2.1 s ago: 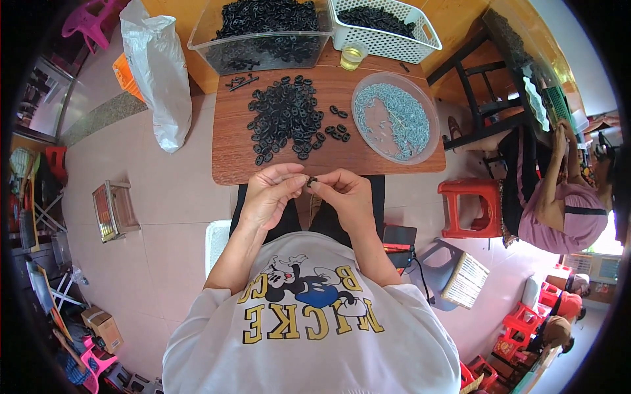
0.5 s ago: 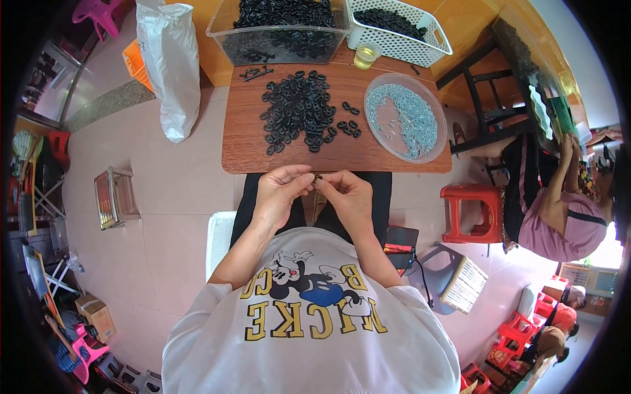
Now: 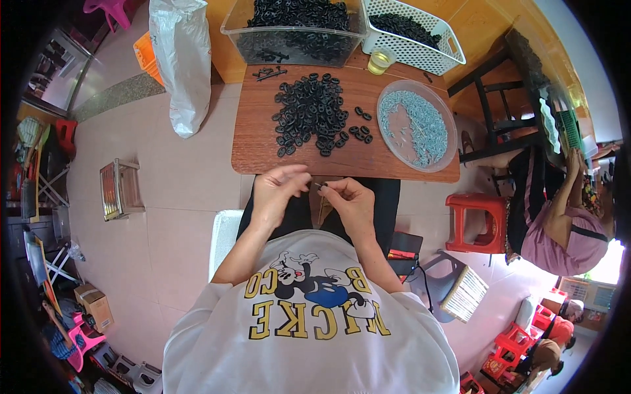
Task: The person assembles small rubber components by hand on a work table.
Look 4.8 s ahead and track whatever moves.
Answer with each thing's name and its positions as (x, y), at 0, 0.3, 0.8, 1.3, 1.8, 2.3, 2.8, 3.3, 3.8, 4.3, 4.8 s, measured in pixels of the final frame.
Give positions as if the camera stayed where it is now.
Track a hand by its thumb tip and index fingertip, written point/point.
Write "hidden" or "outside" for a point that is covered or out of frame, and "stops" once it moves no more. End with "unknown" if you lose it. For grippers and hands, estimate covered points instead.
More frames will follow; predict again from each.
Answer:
black oval rubber base piece: (320, 186) (322, 182) (308, 178) (310, 164) (311, 168) (312, 171) (312, 171) (312, 175) (310, 176) (311, 179) (317, 177)
black oval rubber cap piece: (281, 152) (281, 152) (269, 149) (296, 155) (307, 156) (311, 163) (312, 168) (311, 172) (310, 174) (310, 176) (317, 175)
left hand: (305, 177)/(305, 169) (283, 156)/(276, 147) (269, 154)/(268, 148) (289, 153)/(293, 147) (296, 158)/(301, 152) (303, 168)/(303, 158) (307, 178)/(306, 163) (307, 185)/(306, 166) (305, 187)/(307, 167) (304, 187)/(306, 171) (312, 185)/(312, 171)
right hand: (325, 190)/(325, 188) (326, 187)/(327, 185) (313, 182)/(312, 178) (313, 166)/(311, 161) (316, 170)/(315, 166) (315, 173)/(315, 169) (316, 177)/(314, 159) (317, 181)/(315, 162) (315, 183)/(313, 166) (315, 185)/(313, 169) (322, 181)/(320, 168)

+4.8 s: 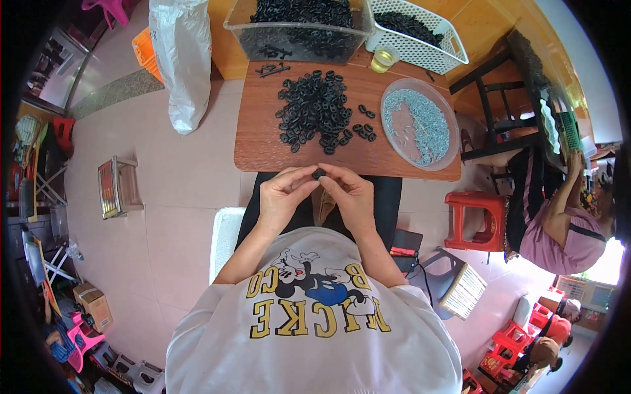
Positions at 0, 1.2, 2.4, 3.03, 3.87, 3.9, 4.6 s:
black oval rubber base piece: hidden hidden hidden (307, 134) (350, 196) (351, 196) (337, 199)
left hand: (314, 183)/(314, 169) (286, 178)/(291, 172) unknown
right hand: (325, 180)/(323, 166) (316, 132)/(319, 124) (311, 142)/(312, 132) (308, 139)/(311, 133) (355, 197)/(352, 193) (356, 197)/(352, 193) (341, 198)/(336, 195)

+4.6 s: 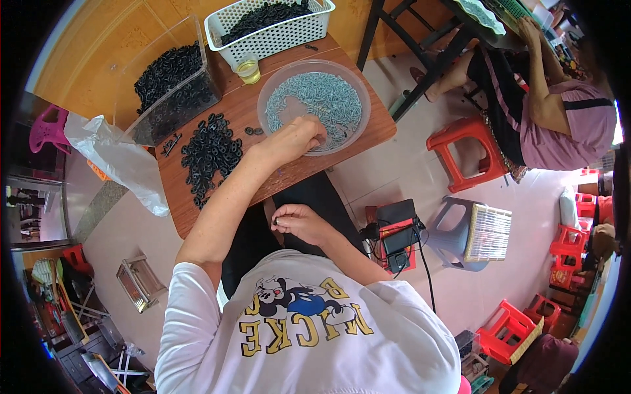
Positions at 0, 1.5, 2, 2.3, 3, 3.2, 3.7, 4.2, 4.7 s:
black oval rubber base piece: (275, 222) (182, 224) (193, 218) (204, 211) (208, 213) (217, 219) (234, 229) (236, 212) (221, 213)
left hand: (317, 143)/(322, 138) (174, 228)/(172, 221) (186, 223)/(183, 217) (198, 217)/(194, 210) (201, 218)/(200, 211) (211, 222)/(207, 210) (224, 233)/(221, 221) (218, 210)/(210, 202) (208, 216)/(207, 210)
right hand: (278, 219)/(273, 219) (186, 225)/(181, 219) (197, 219)/(194, 213) (209, 214)/(207, 208) (211, 214)/(210, 209) (222, 221)/(221, 214) (238, 232)/(238, 227) (238, 214)/(237, 209) (224, 213)/(222, 208)

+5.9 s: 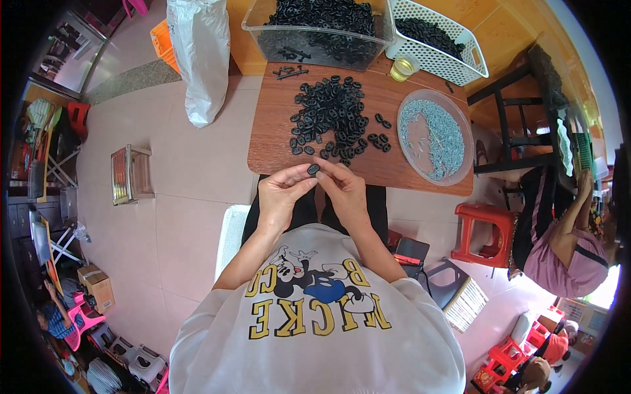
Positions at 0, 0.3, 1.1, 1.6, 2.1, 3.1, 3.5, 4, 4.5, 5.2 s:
black oval rubber cap piece: (313, 169) (312, 173) (314, 183) hidden hidden hidden hidden hidden hidden hidden
black oval rubber base piece: hidden hidden hidden hidden hidden (352, 108) (347, 165) (362, 175) (377, 185) (355, 200)
left hand: (311, 180)/(309, 166) (310, 183)/(308, 169) (310, 189)/(311, 178) (309, 190)/(302, 164) (312, 196)/(315, 183) (316, 191)/(319, 181) (341, 170)/(342, 165) (354, 173)/(356, 172) (375, 184)/(377, 178) (425, 167)/(423, 163)
right hand: (320, 177)/(318, 159) (318, 179)/(316, 164) (321, 187)/(319, 176) (427, 68)/(431, 58) (360, 92)/(360, 87) (357, 111)/(353, 110) (353, 168)/(352, 159) (366, 183)/(369, 176) (380, 189)/(379, 182) (359, 200)/(354, 199)

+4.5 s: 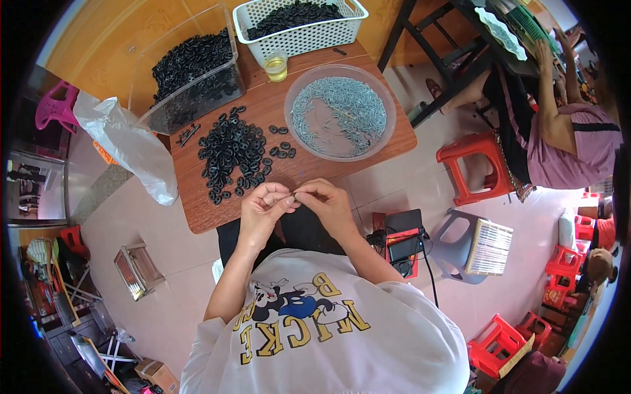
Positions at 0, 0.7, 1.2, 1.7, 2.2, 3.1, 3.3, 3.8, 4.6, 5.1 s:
black oval rubber base piece: (294, 195) (296, 214) (295, 216) (304, 212) (272, 194) (322, 179) (322, 180) (308, 183) (235, 207) (239, 212)
left hand: (289, 196)/(289, 189) (347, 147)/(344, 144) (346, 145)/(347, 144) (328, 141)/(333, 134) (253, 196)/(257, 188) (266, 187)/(263, 182) (263, 185)/(263, 181) (265, 184)/(266, 183) (220, 215)/(220, 208) (230, 219)/(227, 213)
right hand: (301, 197)/(298, 190) (300, 212)/(296, 213) (299, 216)/(294, 213) (308, 213)/(303, 207) (277, 194)/(274, 185) (326, 182)/(324, 176) (325, 183)/(323, 178) (312, 185)/(310, 178) (240, 211)/(236, 202) (243, 215)/(242, 209)

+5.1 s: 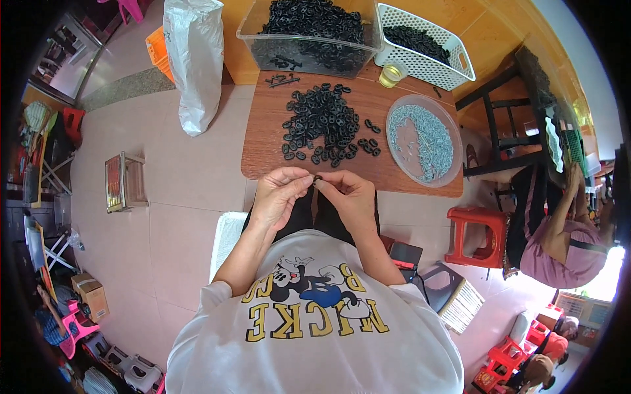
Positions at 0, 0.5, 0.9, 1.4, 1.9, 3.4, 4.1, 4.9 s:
black oval rubber base piece: (317, 178) (313, 182) (311, 186) (323, 186) (341, 183) (350, 181) (327, 180) (326, 182)
black oval rubber cap piece: (335, 163) (335, 163) (335, 163) (335, 163) (335, 163) (338, 170) (328, 169) (324, 179)
left hand: (306, 180)/(305, 173) (303, 182)/(303, 175) (303, 183)/(303, 172) (302, 177)/(301, 168) (335, 181)/(336, 181) (332, 171)/(334, 164) (318, 171)/(320, 165) (319, 189)/(320, 172)
right hand: (320, 183)/(320, 177) (319, 187)/(319, 180) (316, 191)/(316, 183) (325, 190)/(325, 184) (344, 187)/(345, 182) (352, 186)/(352, 178) (330, 184)/(332, 180) (329, 189)/(328, 170)

